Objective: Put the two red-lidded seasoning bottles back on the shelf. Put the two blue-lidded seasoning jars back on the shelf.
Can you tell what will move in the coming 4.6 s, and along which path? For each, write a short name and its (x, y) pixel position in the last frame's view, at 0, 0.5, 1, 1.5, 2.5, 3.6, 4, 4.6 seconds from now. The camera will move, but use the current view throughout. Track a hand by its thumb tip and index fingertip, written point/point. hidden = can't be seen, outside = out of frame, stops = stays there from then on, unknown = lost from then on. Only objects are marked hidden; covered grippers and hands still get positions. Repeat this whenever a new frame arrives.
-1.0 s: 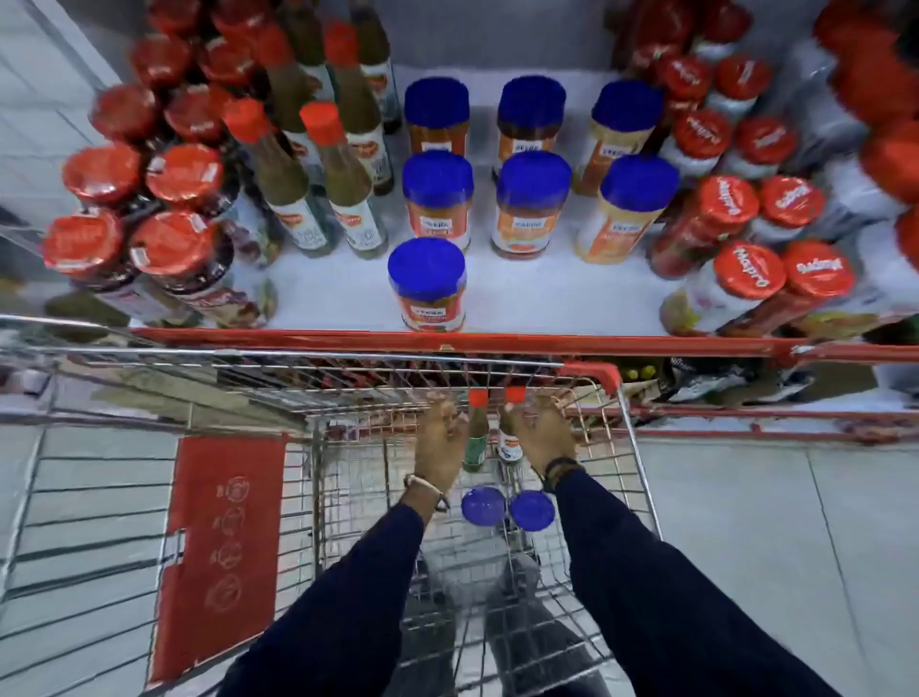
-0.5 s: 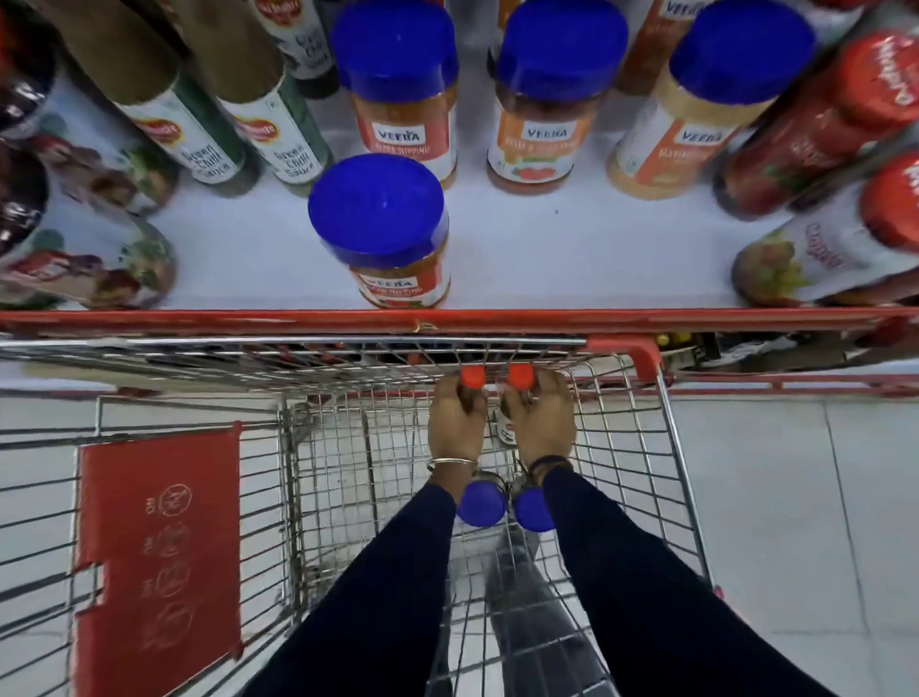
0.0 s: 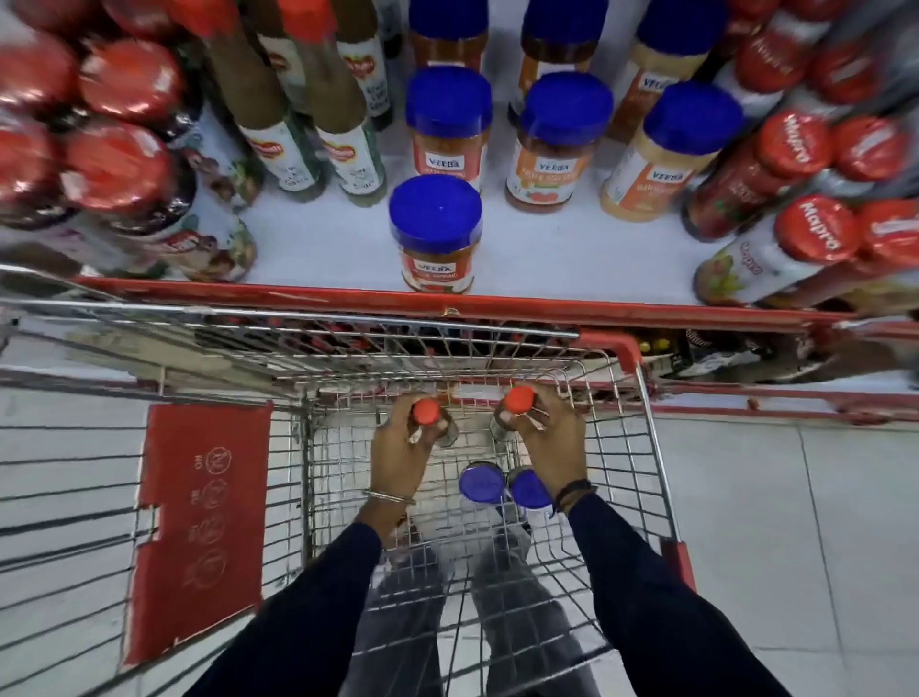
red-capped green sauce bottle: (432, 421) (295, 429) (159, 199) (238, 198) (254, 206) stops
red-capped green sauce bottle: (511, 410) (408, 407) (286, 179) (325, 200) (351, 204) stops
blue-lidded jar with green label: (482, 483) (482, 483) (482, 483) (482, 483) (484, 486) (518, 426) (594, 220) (569, 246)
blue-lidded jar with orange label: (528, 487) (528, 487) (528, 487) (528, 487) (532, 490) (618, 434) (717, 219) (663, 247)
left hand: (446, 424)/(432, 400) (311, 414)/(265, 365) (167, 112)/(62, 33) (254, 154)/(189, 103) (486, 487)/(456, 427) (538, 473)/(533, 406) (630, 242)/(639, 152) (574, 261)/(591, 188)
right hand: (507, 418)/(515, 387) (386, 392)/(411, 328) (212, 107)/(276, 46) (280, 162)/(321, 117) (520, 486)/(531, 448) (644, 507)/(630, 414) (731, 254)/(758, 147) (669, 265)/(675, 199)

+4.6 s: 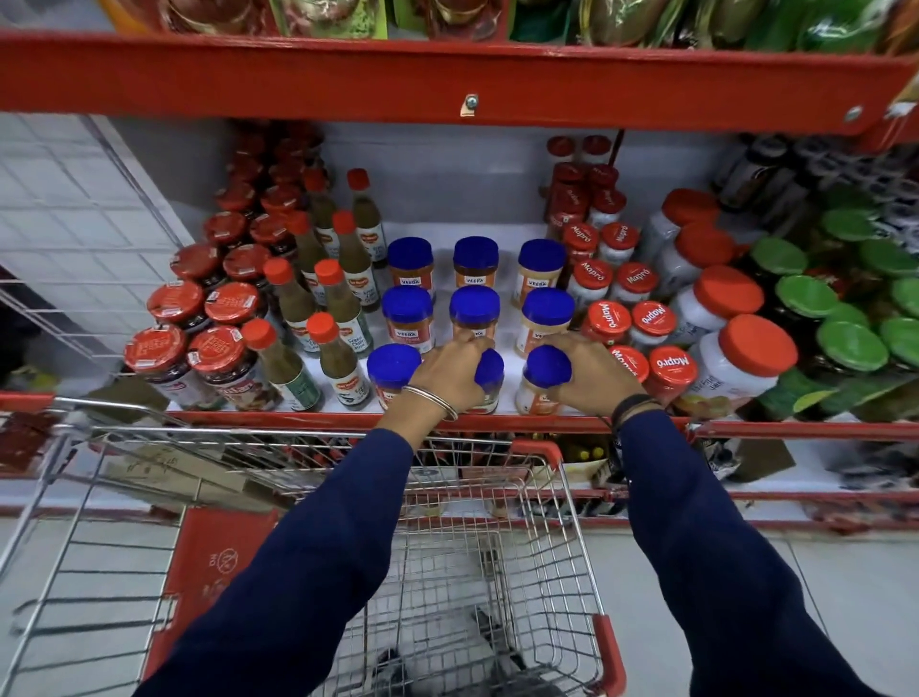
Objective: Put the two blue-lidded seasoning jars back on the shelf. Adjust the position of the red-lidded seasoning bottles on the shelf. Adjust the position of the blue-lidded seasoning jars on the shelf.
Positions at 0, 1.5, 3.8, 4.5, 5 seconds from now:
blue-lidded jar with green label: (485, 379) (445, 385) (474, 381) stops
left hand: (480, 389)/(488, 345) (279, 356)/(265, 323) (432, 379)/(465, 368) (527, 377)/(546, 362) (527, 382)/(558, 382)
right hand: (533, 390)/(536, 350) (304, 358)/(326, 333) (515, 401)/(505, 395) (616, 392)/(581, 367) (608, 400)/(577, 388)

